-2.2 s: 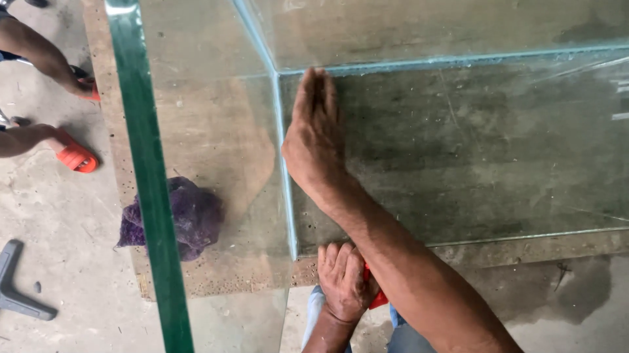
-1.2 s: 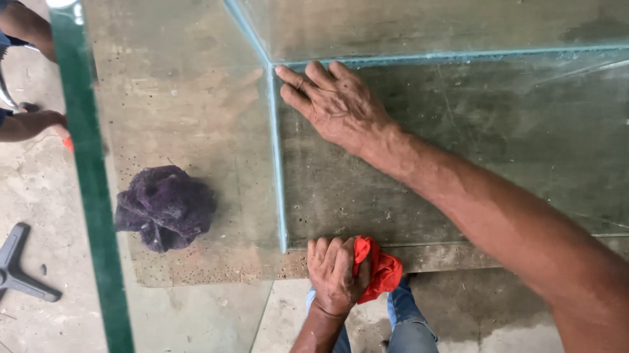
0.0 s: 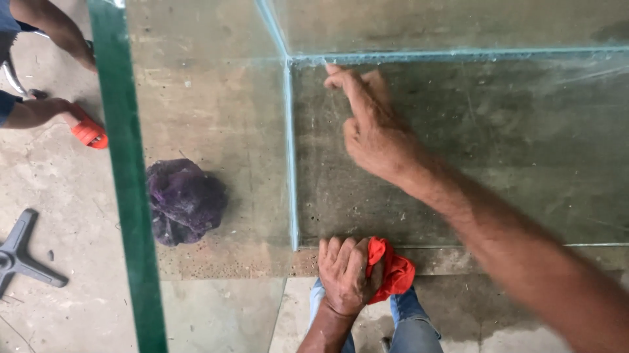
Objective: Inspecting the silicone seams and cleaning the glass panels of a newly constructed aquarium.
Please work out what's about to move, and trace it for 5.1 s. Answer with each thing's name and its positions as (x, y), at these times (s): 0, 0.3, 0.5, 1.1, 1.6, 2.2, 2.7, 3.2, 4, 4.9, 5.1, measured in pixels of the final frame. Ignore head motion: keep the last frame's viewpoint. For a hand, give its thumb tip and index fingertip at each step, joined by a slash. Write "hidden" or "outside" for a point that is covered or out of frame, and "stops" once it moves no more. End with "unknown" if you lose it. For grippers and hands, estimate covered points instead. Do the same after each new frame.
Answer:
left hand: (375, 254)/(369, 243) (377, 256)/(370, 244) (377, 255)/(371, 241) (376, 254)/(370, 243) (380, 257)/(370, 245) (374, 253)/(371, 250) (370, 256)/(367, 249) (367, 254)/(361, 252) stops
right hand: (362, 119)/(330, 82) (328, 117)/(301, 86) (319, 105)/(293, 60) (327, 119)/(302, 108) (321, 167)/(297, 140) (325, 90)/(313, 85) (393, 91)/(386, 86) (487, 99)/(462, 81) (556, 135)/(552, 114) (489, 103)/(453, 91) (504, 92)/(464, 81)

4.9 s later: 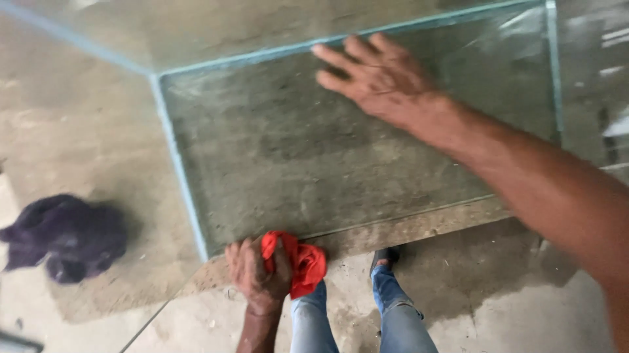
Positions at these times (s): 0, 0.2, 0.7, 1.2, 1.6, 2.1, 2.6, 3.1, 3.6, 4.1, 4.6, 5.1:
red cloth: (300, 264) (300, 264) (298, 263) (298, 262) (299, 258) (300, 259) (299, 256) (301, 257) (301, 255) (281, 270) (302, 257) (425, 317)
left hand: (272, 242)/(267, 251) (269, 242)/(265, 247) (267, 240)/(264, 242) (266, 236)/(264, 244) (265, 232)/(264, 237) (269, 232)/(267, 243) (268, 232)/(266, 238) (273, 236)/(267, 236) (274, 241)/(268, 243) (272, 240)/(270, 236) (280, 239)/(273, 235) (418, 297)/(418, 289)
right hand: (359, 77)/(321, 71) (370, 64)/(332, 61) (472, 56)/(449, 31) (489, 55)/(486, 22) outside/(550, 11) (457, 64)/(454, 19) (518, 28)/(519, 10) (415, 61)/(431, 13) (279, 88)/(281, 57) (210, 103)/(201, 78) (230, 149)/(214, 161) (457, 304)/(422, 275)

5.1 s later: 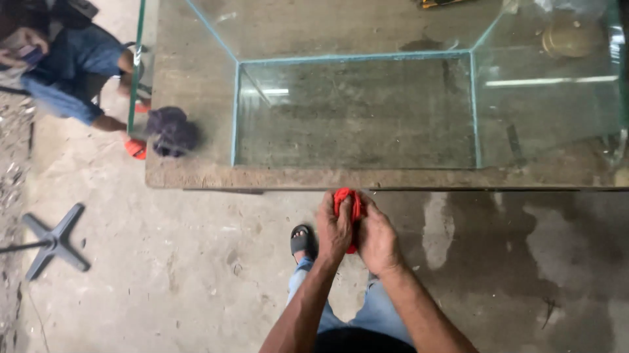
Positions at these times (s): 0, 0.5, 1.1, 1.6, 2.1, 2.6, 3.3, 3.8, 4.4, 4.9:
red cloth: (348, 214) (404, 266) (423, 245) (418, 210) (312, 184) (246, 203) (251, 194) stops
left hand: (346, 198)/(349, 198) (404, 229)/(402, 238) (425, 205)/(434, 219) (379, 200)/(375, 184) (308, 162)/(321, 170) (235, 195)/(220, 177) (242, 184)/(232, 171) stops
right hand: (366, 203)/(353, 189) (415, 282)/(412, 241) (422, 259)/(423, 230) (423, 195)/(423, 185) (313, 182)/(301, 172) (265, 97)/(258, 73) (252, 87)/(230, 56) (253, 107)/(237, 78) (253, 122)/(235, 92) (249, 136)/(232, 103)

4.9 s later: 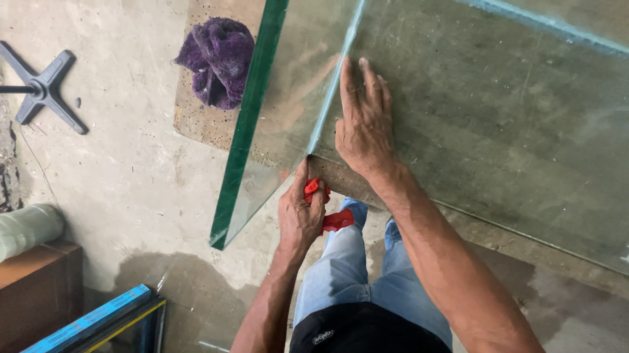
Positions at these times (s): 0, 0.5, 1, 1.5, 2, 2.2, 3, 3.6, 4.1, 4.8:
red cloth: (326, 207) (328, 208) (335, 211) (330, 211) (328, 210) (328, 211) (296, 168) (291, 158) stops
left hand: (316, 190)/(305, 157) (320, 187)/(307, 159) (327, 188)/(314, 156) (321, 189)/(310, 158) (320, 189)/(309, 161) (319, 189)/(309, 161) (311, 165)/(309, 149) (299, 147)/(300, 144) stops
right hand: (347, 117)/(347, 63) (344, 144)/(336, 93) (368, 145)/(351, 106) (375, 96)/(357, 91) (398, 65)/(375, 36) (391, 60)/(378, 18) (372, 80)/(378, 34) (359, 75)/(362, 17) (356, 81)/(360, 35) (351, 110)/(354, 62)

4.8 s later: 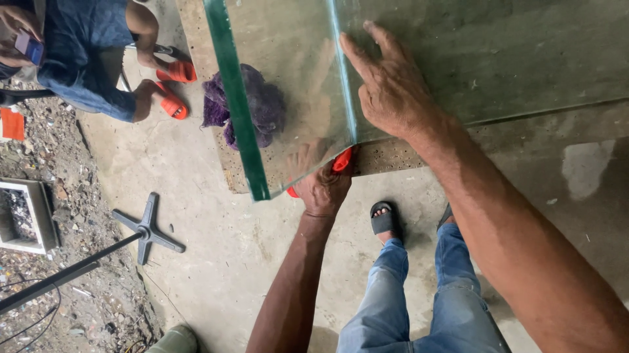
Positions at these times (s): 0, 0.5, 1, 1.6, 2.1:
left hand: (336, 148)/(339, 147) (331, 165)/(337, 141) (339, 153)/(342, 146) (334, 152)/(343, 146) (332, 154)/(338, 150)
right hand: (371, 82)/(347, 34) (374, 100)/(348, 58) (377, 121)/(353, 77) (383, 161)/(354, 119) (369, 84)/(349, 27)

